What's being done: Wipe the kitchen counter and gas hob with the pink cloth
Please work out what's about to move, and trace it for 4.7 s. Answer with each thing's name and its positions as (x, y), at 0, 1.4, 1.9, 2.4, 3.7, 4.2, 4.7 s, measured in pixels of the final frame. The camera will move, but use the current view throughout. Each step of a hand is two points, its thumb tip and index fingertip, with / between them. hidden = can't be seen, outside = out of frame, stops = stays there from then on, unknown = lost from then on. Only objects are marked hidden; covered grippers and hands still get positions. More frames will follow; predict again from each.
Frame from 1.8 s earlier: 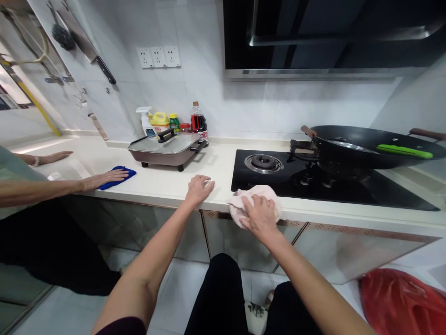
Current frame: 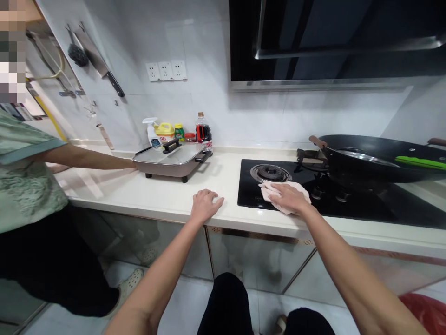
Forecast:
pink cloth: (284, 195) (287, 167) (248, 164) (235, 182) (238, 210) (233, 183) (226, 204)
left hand: (221, 199)/(217, 199) (220, 201)/(220, 199) (219, 199)/(219, 198) (218, 199)/(217, 199) (213, 192)/(214, 198) (210, 188)/(212, 196) (208, 188)/(211, 197)
right hand: (269, 196)/(270, 185) (280, 163)/(287, 162) (248, 164)/(246, 161) (235, 182)/(234, 176) (236, 220)/(232, 212) (232, 179)/(234, 173) (224, 208)/(225, 200)

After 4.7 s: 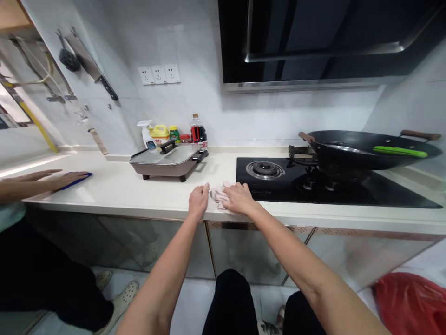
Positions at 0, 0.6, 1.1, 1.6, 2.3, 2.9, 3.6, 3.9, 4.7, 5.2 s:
pink cloth: (224, 198) (279, 206) (339, 204) (348, 197) (320, 187) (308, 200) (273, 194) (282, 197) stops
left hand: (207, 184)/(210, 193) (208, 185)/(209, 194) (210, 188)/(209, 193) (211, 189)/(210, 193) (210, 189)/(209, 193) (212, 190)/(211, 194) (211, 190)/(212, 194) (212, 191)/(212, 195) (274, 192)/(272, 183) (191, 191)/(190, 189)
right hand: (223, 202)/(224, 195) (280, 206)/(277, 197) (340, 201)/(344, 197) (348, 187)/(349, 179) (301, 175)/(309, 178) (304, 198)/(299, 194) (284, 180)/(279, 179) (299, 179)/(298, 171) (271, 197)/(268, 190) (272, 200)/(269, 194)

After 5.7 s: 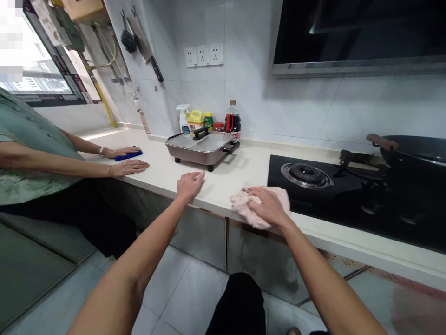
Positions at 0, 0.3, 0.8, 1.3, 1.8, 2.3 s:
pink cloth: (259, 205) (223, 203) (263, 217) (378, 253) (264, 214) (329, 234)
right hand: (250, 202)/(245, 197) (207, 216)/(203, 204) (259, 224)/(249, 215) (360, 260)/(364, 240) (259, 222)/(253, 201) (333, 252)/(326, 222)

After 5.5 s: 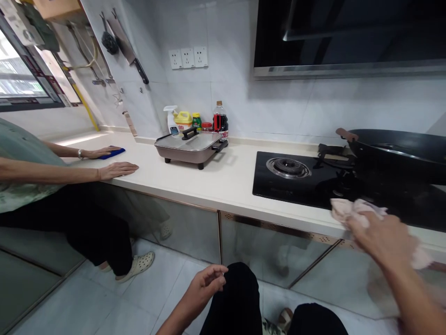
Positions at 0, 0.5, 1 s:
pink cloth: hidden (247, 206) (228, 202)
left hand: (227, 280)/(229, 277) (231, 304)/(232, 300) (230, 302)/(233, 297)

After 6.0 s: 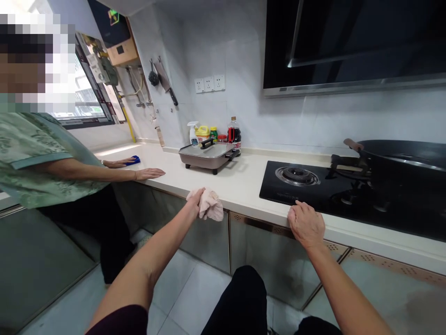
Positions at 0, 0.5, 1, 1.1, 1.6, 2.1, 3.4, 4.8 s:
pink cloth: hidden hidden (266, 216) (266, 216) (271, 218) (274, 214) (368, 239) hidden
right hand: (293, 210)/(293, 209) (291, 207)/(291, 208) (269, 227)/(262, 218) (274, 228)/(267, 219) (261, 213)/(260, 203) (259, 211)/(259, 202) (356, 244)/(354, 222) unknown

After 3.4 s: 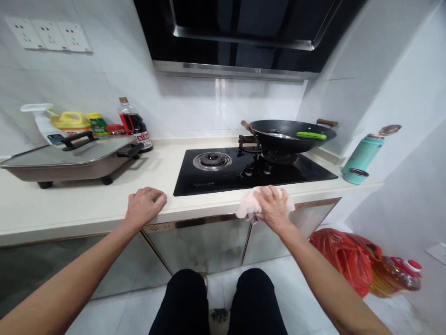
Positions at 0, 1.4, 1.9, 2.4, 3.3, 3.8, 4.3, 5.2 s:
pink cloth: (263, 203) hidden (291, 177) (253, 183) (253, 165) (253, 166) (241, 163) (203, 208)

